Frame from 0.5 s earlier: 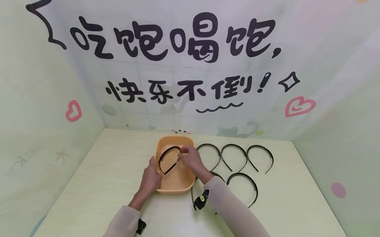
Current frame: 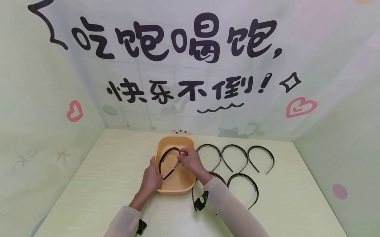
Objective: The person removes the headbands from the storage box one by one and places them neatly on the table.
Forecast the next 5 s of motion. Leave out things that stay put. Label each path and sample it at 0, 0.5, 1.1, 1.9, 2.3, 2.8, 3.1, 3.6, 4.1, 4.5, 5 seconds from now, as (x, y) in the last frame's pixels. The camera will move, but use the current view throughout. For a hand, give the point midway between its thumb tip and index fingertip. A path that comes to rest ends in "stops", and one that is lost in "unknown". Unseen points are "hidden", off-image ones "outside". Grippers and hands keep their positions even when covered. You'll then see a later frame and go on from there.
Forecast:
black toothed headband: (169, 163) (170, 163) (171, 162) (177, 162) (182, 161) (188, 161) (193, 162) (203, 162) (215, 165) (223, 168) (235, 169)
right hand: (173, 154) (174, 156) (176, 154) (185, 154) (191, 155) (198, 154) (202, 156) (210, 157) (221, 160) (230, 162) (241, 164)

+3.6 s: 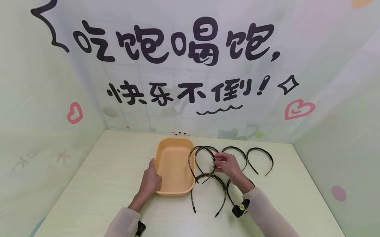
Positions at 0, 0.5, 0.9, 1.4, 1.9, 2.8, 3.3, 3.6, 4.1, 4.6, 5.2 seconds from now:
black toothed headband: (202, 164) (214, 167) (223, 170) (234, 171) (242, 172) (253, 176) (262, 182) (264, 184) (270, 187) (271, 191) (271, 193)
right hand: (209, 159) (221, 162) (229, 164) (240, 166) (247, 168) (259, 173) (269, 180) (272, 182) (279, 184) (281, 187) (279, 189)

